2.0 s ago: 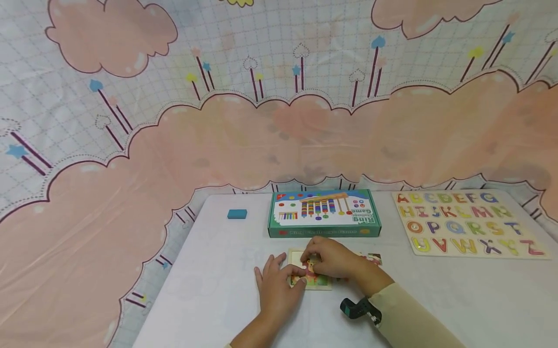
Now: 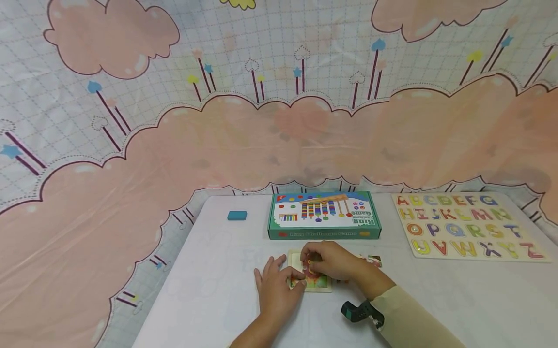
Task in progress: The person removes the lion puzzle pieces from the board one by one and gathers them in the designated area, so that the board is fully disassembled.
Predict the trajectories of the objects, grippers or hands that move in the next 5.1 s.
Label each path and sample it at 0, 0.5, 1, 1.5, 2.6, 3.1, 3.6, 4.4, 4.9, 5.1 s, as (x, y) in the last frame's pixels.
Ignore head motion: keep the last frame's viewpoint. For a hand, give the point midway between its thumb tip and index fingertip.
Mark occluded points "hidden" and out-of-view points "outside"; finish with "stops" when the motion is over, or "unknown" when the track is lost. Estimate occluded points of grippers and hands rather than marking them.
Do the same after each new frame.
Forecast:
red and orange lion mane puzzle piece: (309, 266) (310, 263) (326, 261) (344, 264) (362, 280) stops
right hand: (299, 263) (302, 258) (317, 256) (335, 261) (349, 272) (350, 273) (352, 257) (319, 257) (314, 260) (311, 263)

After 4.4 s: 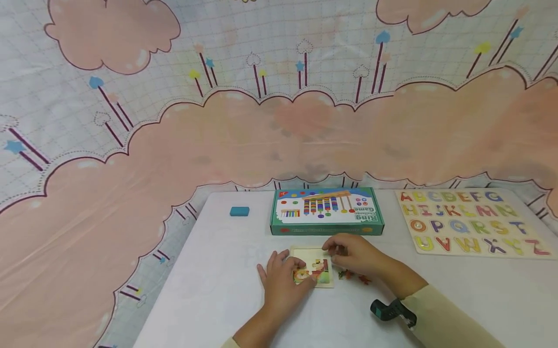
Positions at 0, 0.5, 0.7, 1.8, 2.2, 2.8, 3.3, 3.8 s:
cream and yellow lion tail puzzle piece: (321, 264) (320, 265) (320, 265) (320, 264) (320, 264) (338, 259) (360, 260) (380, 271)
right hand: (321, 254) (316, 256) (314, 259) (313, 265) (313, 262) (331, 256) (352, 259) (371, 268)

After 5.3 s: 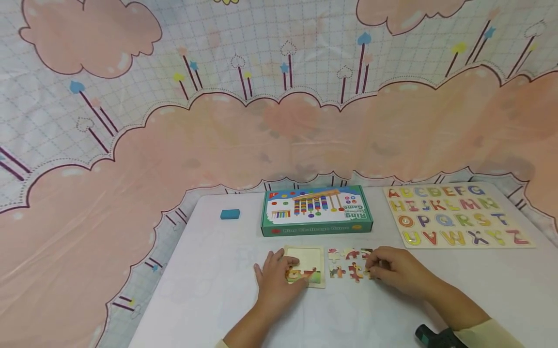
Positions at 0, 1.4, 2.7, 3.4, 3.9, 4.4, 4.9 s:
orange lion cub corner puzzle piece: (294, 275) (294, 275) (292, 273) (291, 273) (294, 270) (314, 273) (335, 283)
left hand: (296, 271) (277, 270) stops
right hand: (361, 269) (286, 268) (287, 270) (288, 269) (287, 264) (309, 267) (325, 277)

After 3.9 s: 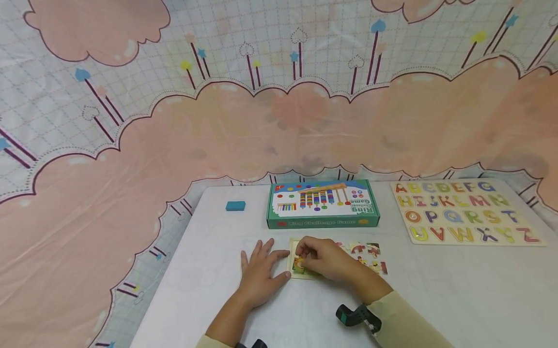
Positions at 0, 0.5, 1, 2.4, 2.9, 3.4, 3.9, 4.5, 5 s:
orange lion cub corner puzzle piece: (300, 264) (320, 267) (341, 277) (341, 284) stops
right hand: (294, 258) (316, 261) (332, 271) (331, 271) (318, 260) (300, 263) (300, 268) stops

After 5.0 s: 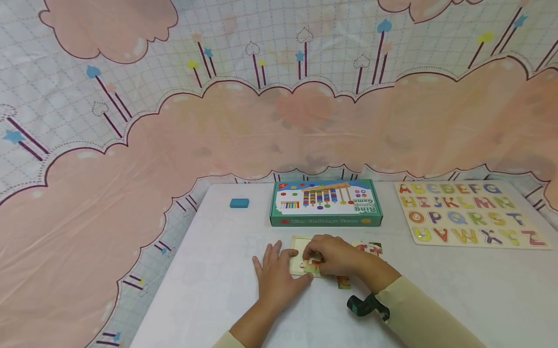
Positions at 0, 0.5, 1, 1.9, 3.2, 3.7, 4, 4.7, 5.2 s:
green and orange edge puzzle piece: (310, 267) (310, 267) (319, 265) (354, 278) (363, 284) stops
left hand: (298, 264) (298, 264) (298, 263) (298, 263) (297, 264) (299, 262) (310, 261) (314, 260) (315, 260)
right hand: (305, 265) (304, 263) (310, 256) (345, 271) (355, 271) (346, 252) (328, 254) (315, 265) (315, 266)

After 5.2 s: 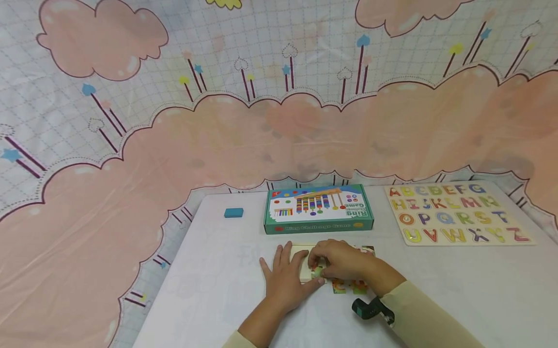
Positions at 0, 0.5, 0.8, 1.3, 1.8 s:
green grass corner puzzle piece: (317, 272) (318, 270) (323, 266) (356, 272) (377, 283)
right hand: (309, 272) (309, 267) (314, 260) (345, 265) (365, 279)

